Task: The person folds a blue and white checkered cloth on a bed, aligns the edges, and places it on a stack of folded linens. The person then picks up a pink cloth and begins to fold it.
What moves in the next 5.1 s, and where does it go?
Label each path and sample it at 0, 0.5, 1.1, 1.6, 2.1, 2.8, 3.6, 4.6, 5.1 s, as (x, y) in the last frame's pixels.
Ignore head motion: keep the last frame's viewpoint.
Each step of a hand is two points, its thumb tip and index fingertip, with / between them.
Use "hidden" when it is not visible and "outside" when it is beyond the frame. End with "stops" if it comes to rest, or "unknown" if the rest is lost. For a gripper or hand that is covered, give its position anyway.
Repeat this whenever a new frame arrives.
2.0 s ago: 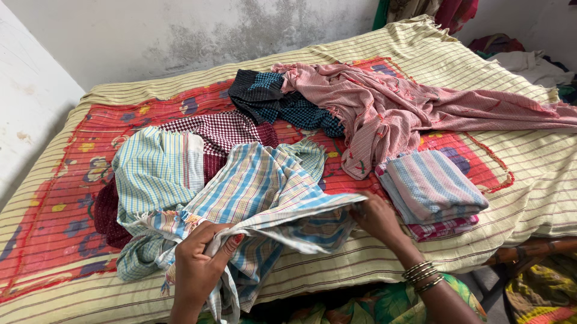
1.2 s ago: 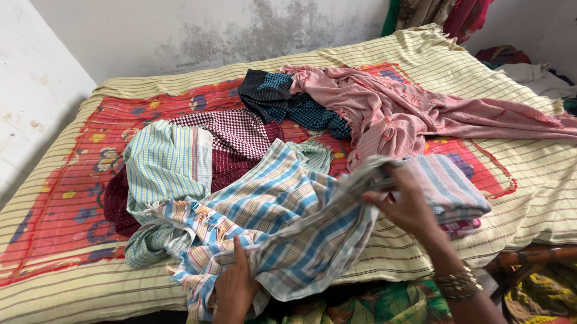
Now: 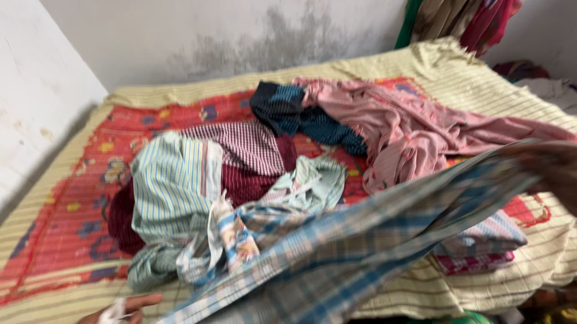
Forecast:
blue and white checkered cloth: (334, 252) (305, 259) (280, 250) (256, 143) (283, 97) (306, 269) (281, 224) (291, 220) (294, 212)
left hand: outside/(160, 294) (74, 313)/(81, 274) (73, 275)/(53, 249) (83, 113)/(55, 90) (55, 147)/(29, 125) (109, 303)/(100, 283) (150, 163)/(136, 175) (275, 208)/(269, 190) (271, 182)/(267, 189)
right hand: (511, 166)/(499, 160) (547, 187)/(545, 181) (527, 180)/(499, 164) (519, 38)/(507, 31) (561, 92)/(556, 80) (566, 238)/(549, 225) (413, 156)/(408, 155) (374, 196)/(368, 191) (360, 167)/(363, 167)

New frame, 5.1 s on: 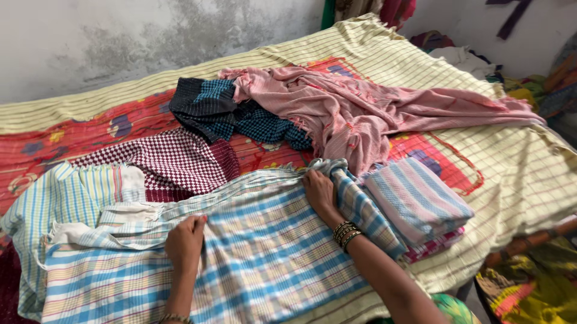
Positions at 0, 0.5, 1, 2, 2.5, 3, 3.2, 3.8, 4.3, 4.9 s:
blue and white checkered cloth: (239, 248) (232, 247) (247, 231) (241, 230) (244, 232) (245, 232) (243, 232) (240, 234) (234, 235) (246, 221)
left hand: (204, 219)/(201, 226) (214, 202)/(209, 205) (230, 197)/(220, 198) (221, 207)/(212, 204) (209, 203)/(199, 203) (210, 202)/(202, 203) (211, 202)/(204, 203) (210, 200)/(205, 201) (219, 196)/(211, 194) (208, 188)/(202, 187)
right hand: (304, 179)/(307, 177) (298, 178)/(299, 176) (299, 180)/(300, 176) (327, 166)/(334, 154) (316, 158)/(320, 155) (306, 169)/(306, 164) (311, 161)/(311, 157) (328, 138)/(331, 137) (345, 142)/(348, 141) (346, 140)/(350, 137)

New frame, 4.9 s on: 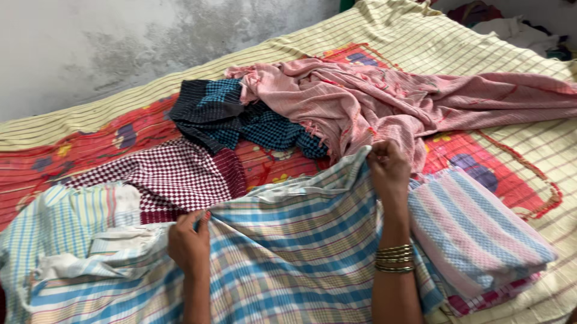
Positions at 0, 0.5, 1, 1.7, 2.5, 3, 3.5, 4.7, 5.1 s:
blue and white checkered cloth: (248, 257) (235, 263) (242, 247) (226, 273) (234, 263) (235, 266) (237, 272) (221, 287) (242, 273)
left hand: (206, 214)/(199, 213) (204, 206)/(199, 205) (207, 203)/(201, 204) (201, 207)/(198, 210) (214, 212)/(202, 210) (141, 242)/(123, 246) (81, 291)/(65, 270) (93, 312)/(85, 309) (130, 285)/(138, 275)
right hand: (371, 153)/(375, 149) (347, 165)/(347, 155) (337, 154)/(348, 133) (341, 149)/(341, 149) (262, 228)/(260, 200) (270, 226)/(267, 198) (270, 228)/(267, 199) outside outside

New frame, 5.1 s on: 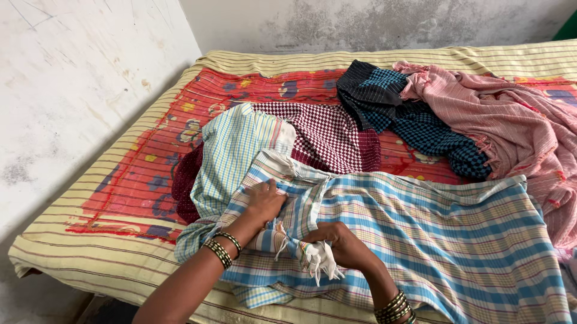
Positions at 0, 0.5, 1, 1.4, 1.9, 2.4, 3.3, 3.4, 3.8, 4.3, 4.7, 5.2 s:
blue and white checkered cloth: (374, 238) (367, 233) (363, 232) (366, 234) (356, 233) (360, 232) (357, 228) (352, 229) (345, 241) (352, 246) (346, 236) (352, 241)
left hand: (280, 202)/(284, 198) (232, 181)/(248, 159) (246, 188)/(247, 182) (282, 237)/(275, 234) (206, 219)/(178, 221) (324, 264)/(322, 193) (240, 168)/(224, 150) (272, 187)/(260, 170) (346, 251)/(327, 216) outside/(466, 296) (461, 314)/(463, 294) outside/(482, 317)
right hand: (306, 253)/(302, 245) (306, 252)/(302, 241) (317, 234)/(306, 232) (320, 230)/(315, 217) (350, 215)/(345, 205) (332, 221)/(328, 212) (328, 211)/(325, 205) (323, 224)/(323, 216) (397, 271)/(411, 243) outside (565, 305)/outside outside

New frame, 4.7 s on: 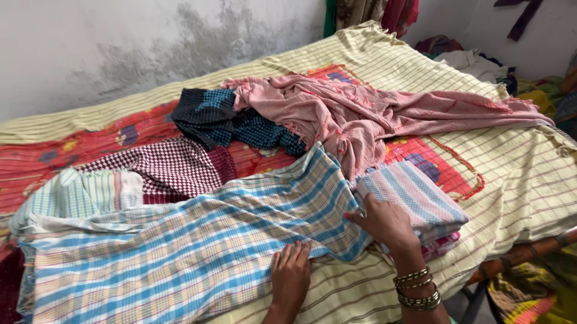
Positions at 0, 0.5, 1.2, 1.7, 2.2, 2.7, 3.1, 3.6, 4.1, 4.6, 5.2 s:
blue and white checkered cloth: (203, 248) (207, 249) (230, 234) (216, 235) (138, 260) (137, 260) (138, 258) (147, 255) (137, 261) (150, 258) (155, 256)
left hand: (309, 257)/(305, 243) (316, 260)/(313, 251) (286, 278)/(271, 248) (243, 283)/(222, 264) outside/(45, 315) outside/(24, 320) (43, 317)/(61, 320) outside (67, 301)/(59, 303) outside (66, 296)/(12, 311)
right hand: (347, 216)/(370, 206) (370, 199)/(376, 181) (365, 208)/(373, 186) (304, 172)/(308, 165) (52, 316)/(47, 301) (147, 309)/(142, 284) (163, 305)/(158, 280) (165, 305)/(160, 282) (165, 303)/(161, 282) (224, 263)/(229, 246) (224, 250)/(237, 232)

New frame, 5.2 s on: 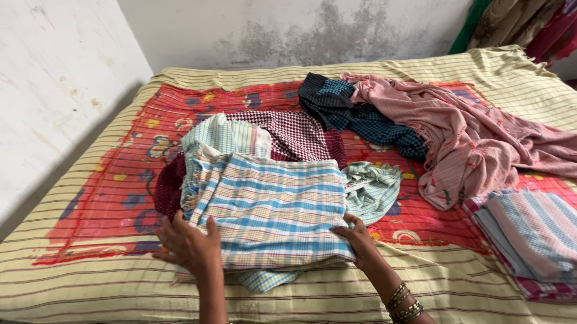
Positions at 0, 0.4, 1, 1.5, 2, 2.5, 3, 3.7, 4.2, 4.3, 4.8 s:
blue and white checkered cloth: (270, 212) (287, 215) (355, 232) (359, 231) (361, 235) (359, 230) (355, 230) (347, 232) (349, 231) (350, 234) (355, 225)
left hand: (210, 218)/(178, 215) (300, 217)/(268, 195) (354, 237)/(331, 219) (320, 206)/(304, 197) (295, 216)/(279, 208) (294, 220)/(283, 214) (285, 214)/(275, 205) (307, 208)/(286, 192) (396, 249)/(375, 222) (410, 255)/(388, 225) (445, 284)/(428, 244)
right hand: (334, 227)/(342, 214) (356, 225)/(358, 200) (433, 235)/(426, 213) (356, 244)/(360, 213) (325, 230)/(330, 197) (282, 202)/(292, 182) (266, 194)/(275, 179) (316, 256)/(324, 222) (401, 258)/(401, 256) (431, 245)/(429, 235) (449, 248)/(450, 227)

